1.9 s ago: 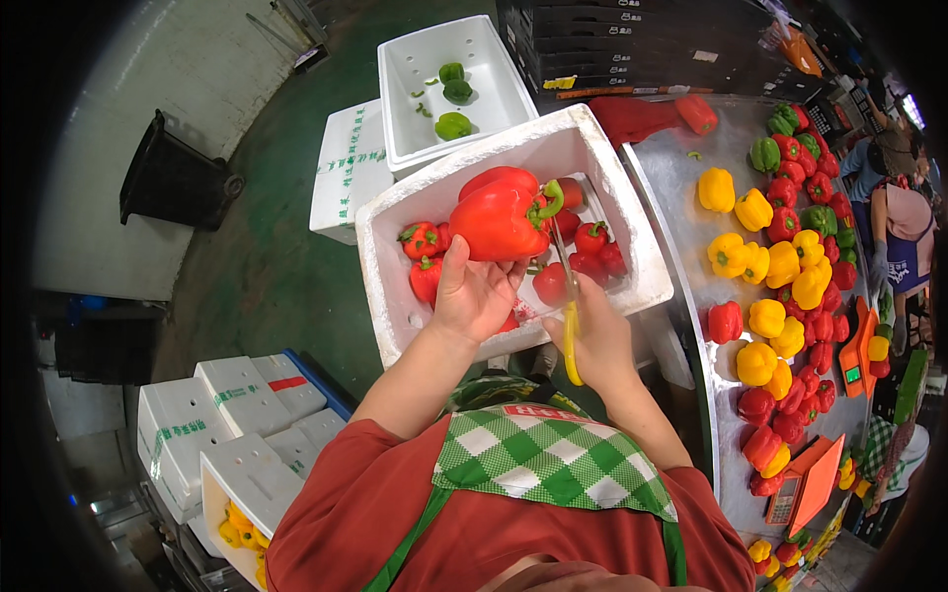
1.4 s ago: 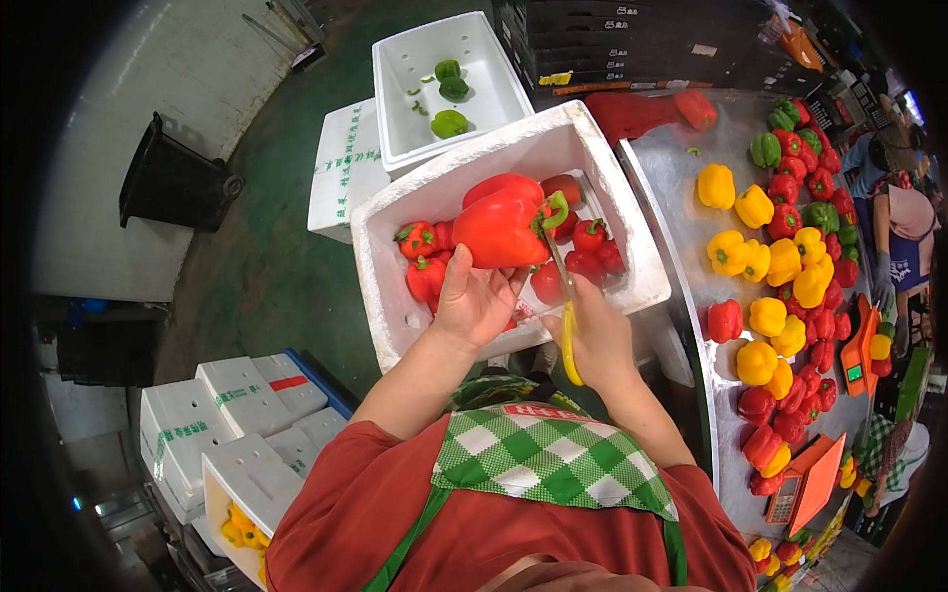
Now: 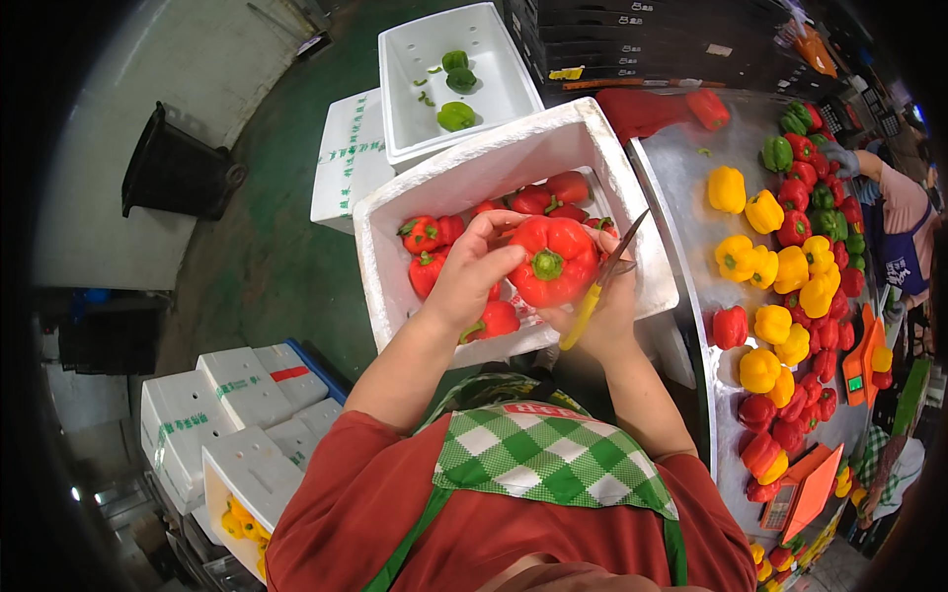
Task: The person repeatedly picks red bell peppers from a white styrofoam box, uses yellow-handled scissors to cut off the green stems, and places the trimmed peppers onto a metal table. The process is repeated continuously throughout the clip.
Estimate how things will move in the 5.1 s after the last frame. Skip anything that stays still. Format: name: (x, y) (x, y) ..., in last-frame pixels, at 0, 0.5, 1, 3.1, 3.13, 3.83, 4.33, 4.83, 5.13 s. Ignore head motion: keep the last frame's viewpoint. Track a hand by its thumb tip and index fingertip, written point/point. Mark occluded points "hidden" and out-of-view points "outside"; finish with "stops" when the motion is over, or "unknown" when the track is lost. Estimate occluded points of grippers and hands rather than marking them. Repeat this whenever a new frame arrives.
yellow-handled scissors: (600, 281) (582, 283) (595, 282) (789, 400) (792, 407) (755, 369) (745, 380) (603, 340) (609, 301)
red bell pepper: (551, 260) (543, 281) (549, 283) (825, 375) (813, 388) stops
red bell pepper: (498, 317) (498, 317) (498, 317) (498, 317) (498, 317) (502, 317) (504, 292) (506, 232) (509, 262)
left hand: (516, 247)/(520, 216) (525, 274)/(528, 242) (517, 250)/(528, 235) (444, 211)/(435, 206) (433, 213)/(425, 206) (489, 333)/(495, 299) (488, 284)/(492, 269) (461, 240)/(513, 213) (506, 310)/(474, 196)
right hand: (537, 309)/(596, 234) (542, 328)/(574, 246) (553, 328)/(580, 245) (807, 397)/(798, 387) (810, 406)/(801, 397) (751, 354)/(761, 353) (737, 371)/(748, 364) (574, 364)/(589, 305) (578, 321)/(592, 280)

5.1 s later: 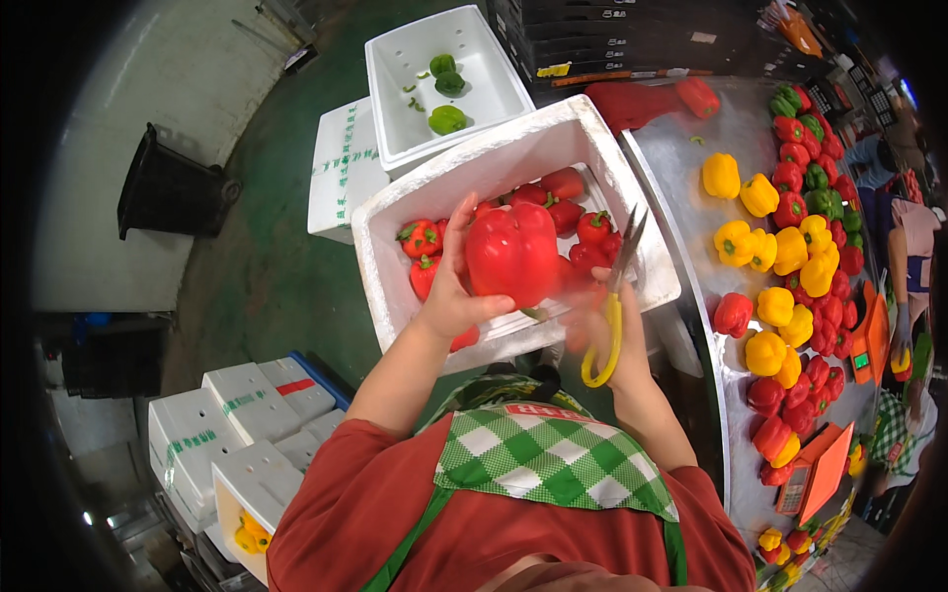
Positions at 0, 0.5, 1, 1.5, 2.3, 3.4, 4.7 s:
yellow-handled scissors: (613, 292) (634, 263) (646, 322) (597, 320) (638, 337) (798, 367) (665, 351)
red bell pepper: (512, 255) (554, 275) (517, 251) (538, 262) (610, 311) (810, 367) hidden
red bell pepper: hidden hidden hidden hidden hidden (489, 253) (547, 208)
left hand: (510, 305)/(472, 194) (567, 332)/(519, 212) (478, 267)/(501, 201) (520, 313)/(503, 208) (563, 219)/(613, 237) (496, 275)/(488, 239) (501, 207)/(546, 205)
right hand: (583, 313)/(594, 272) (603, 266)/(620, 242) (604, 342)/(632, 283) (575, 345)/(594, 298) (581, 370)/(633, 267) (823, 370)/(808, 352) (630, 349)/(667, 301)

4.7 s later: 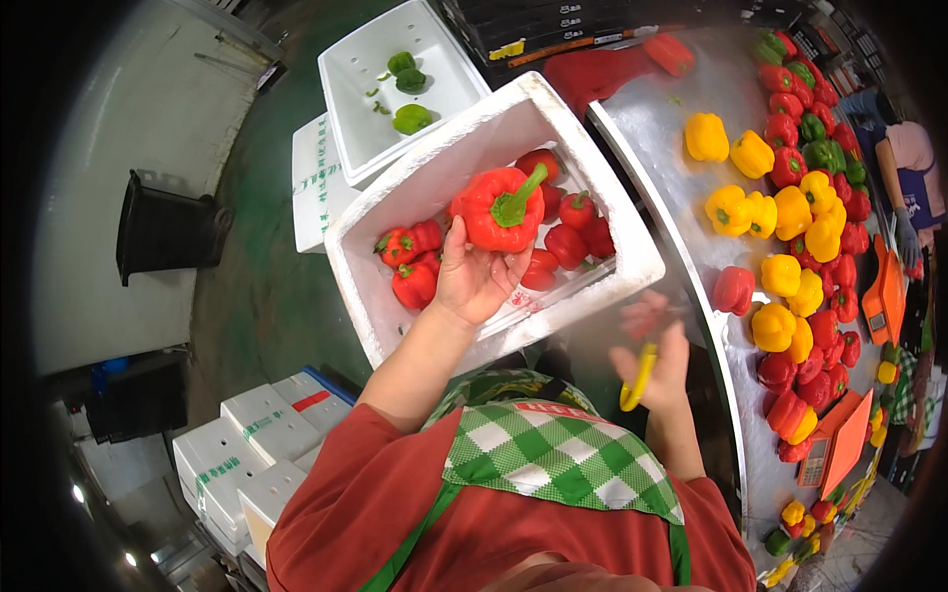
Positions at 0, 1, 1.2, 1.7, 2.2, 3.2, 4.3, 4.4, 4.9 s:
yellow-handled scissors: (649, 349) (596, 313) (629, 304) (803, 339) (785, 334) (640, 332) (618, 259) (621, 254) (780, 203)
red bell pepper: (498, 210) (497, 232) (561, 273) (806, 292) hidden hidden hidden hidden hidden
red bell pepper: (538, 269) (538, 269) (538, 269) (538, 269) (538, 273) (469, 214) (504, 247) (550, 261) (752, 180)
left hand: (451, 216)/(505, 201) (467, 265)/(490, 224) (527, 310)/(544, 243) (525, 229)/(531, 234) (529, 293)/(542, 253) (411, 222)/(477, 196) (470, 288)/(481, 212) (530, 315)/(506, 219) (516, 247)/(505, 221)
right hand: (610, 350)/(648, 293) (568, 319)/(583, 278) (577, 351)/(629, 245) (811, 311)/(803, 296) (804, 316)/(790, 309) (602, 357)/(618, 286) (588, 298)/(594, 226) (597, 304)/(602, 223) (754, 182)/(788, 177)

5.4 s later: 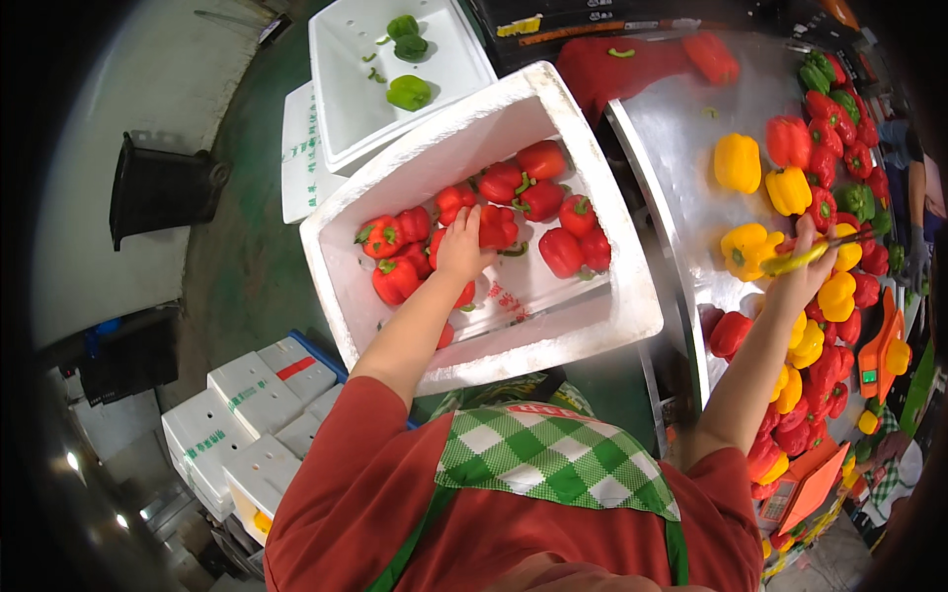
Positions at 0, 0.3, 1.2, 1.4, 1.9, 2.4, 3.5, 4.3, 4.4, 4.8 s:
yellow-handled scissors: (809, 253) (773, 324) (578, 344) (568, 337) (552, 338) (559, 315) (574, 317) (472, 302) (442, 306) (376, 322)
red bell pepper: (788, 142) (758, 93) (753, 121) stops
orange-red bell pepper: (496, 226) (500, 224) (448, 267) (445, 292) (437, 298) (444, 280) (494, 326) (407, 326) (384, 336) (337, 333)
left hand: (491, 255)/(478, 206) (502, 246)/(493, 199) (387, 260)/(462, 236) (382, 288)/(458, 254) (388, 299)/(445, 253) (393, 269)/(458, 251) (473, 361)/(464, 261) (392, 348)/(381, 280) (372, 368)/(358, 292) (331, 362)/(328, 289)
right hand: (805, 225)/(823, 222) (765, 327)/(775, 302) (559, 383)/(578, 320) (544, 373)/(569, 311) (534, 375)/(558, 316) (552, 336)/(556, 301) (514, 370)/(559, 249) (424, 360)/(451, 256) (405, 361)/(422, 260) (344, 364)/(376, 275)

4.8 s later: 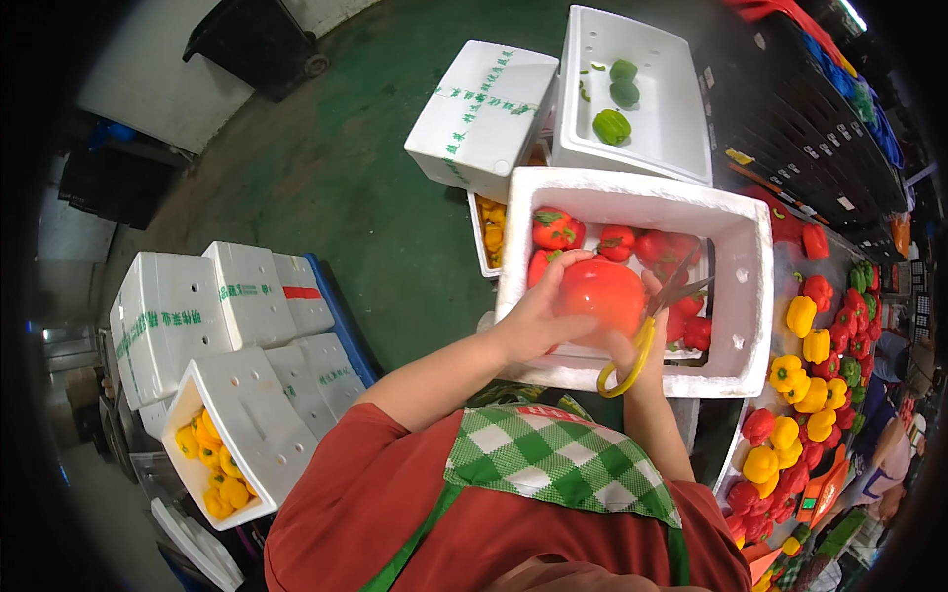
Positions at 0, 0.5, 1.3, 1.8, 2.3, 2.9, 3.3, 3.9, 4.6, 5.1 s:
yellow-handled scissors: (652, 311) (592, 280) (602, 286) (664, 326) (737, 440) (781, 416) (805, 363) (778, 368) (774, 419) (691, 374)
orange-red bell pepper: (600, 300) (444, 217) (447, 211) (570, 262) (609, 331) (770, 386) (801, 345) (779, 332) stops
orange-red bell pepper: hidden hidden hidden hidden (601, 277) (601, 277) (601, 277) (593, 274) (691, 280) (705, 297)
left hand: (592, 325)/(591, 255) (441, 226)/(428, 189) (419, 188)/(449, 198) (563, 262)/(573, 235) (613, 336)/(611, 304) (755, 397)/(778, 342) (683, 268)/(685, 237) (596, 295)/(591, 253) (671, 252)/(690, 262) (684, 267)/(701, 271)
right hand: (603, 333)/(642, 272) (554, 289)/(583, 252) (563, 295)/(590, 261) (634, 316)/(661, 294) (736, 436)/(746, 417) (761, 431)/(787, 385) (789, 344)/(816, 352) (771, 355)/(796, 361) (765, 434)/(766, 393) (664, 390)/(697, 364)

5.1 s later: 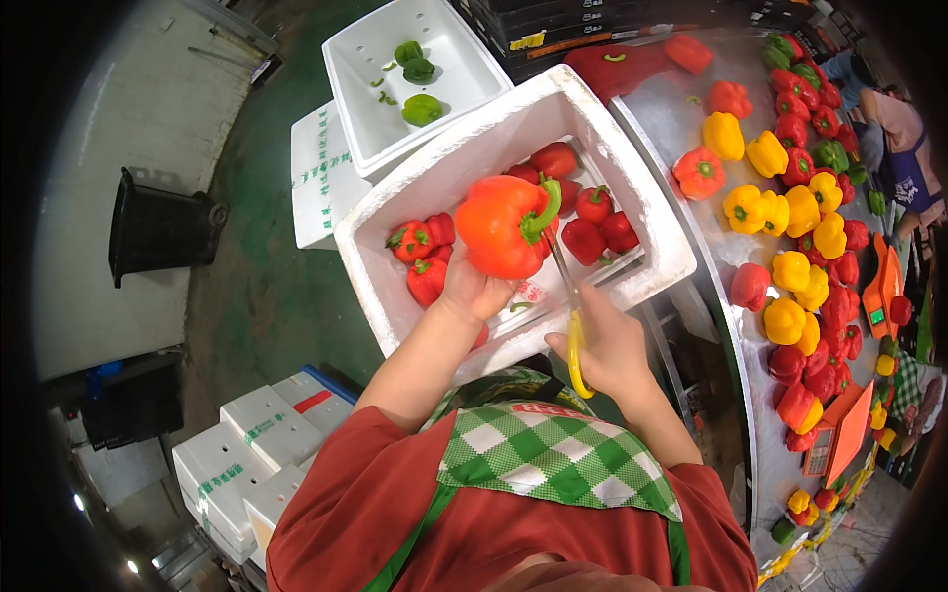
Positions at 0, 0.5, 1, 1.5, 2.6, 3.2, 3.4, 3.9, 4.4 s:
yellow-handled scissors: (573, 303) (568, 303) (575, 311) (624, 321) (748, 320) (595, 307) (589, 299) (586, 297) (628, 293)
orange-red bell pepper: (505, 226) (505, 236) (506, 238) (584, 276) (774, 238) stops
red bell pepper: hidden hidden hidden hidden (492, 275) (516, 221) (510, 222) (526, 223) (538, 242)
left hand: (474, 212)/(515, 193) (475, 223)/(508, 201) (474, 228)/(503, 209) (555, 240)/(588, 243) (501, 280)/(494, 254) (507, 228)/(482, 186) (520, 240)/(472, 191) (545, 255)/(476, 200) (506, 225)/(513, 208)
right hand: (548, 339)/(575, 288) (547, 327)/(571, 287) (562, 322)/(576, 295) (567, 338)/(647, 249) (729, 300)/(768, 291) (574, 335)/(604, 289) (569, 326)/(599, 281) (564, 317)/(592, 281) (581, 314)/(617, 264)

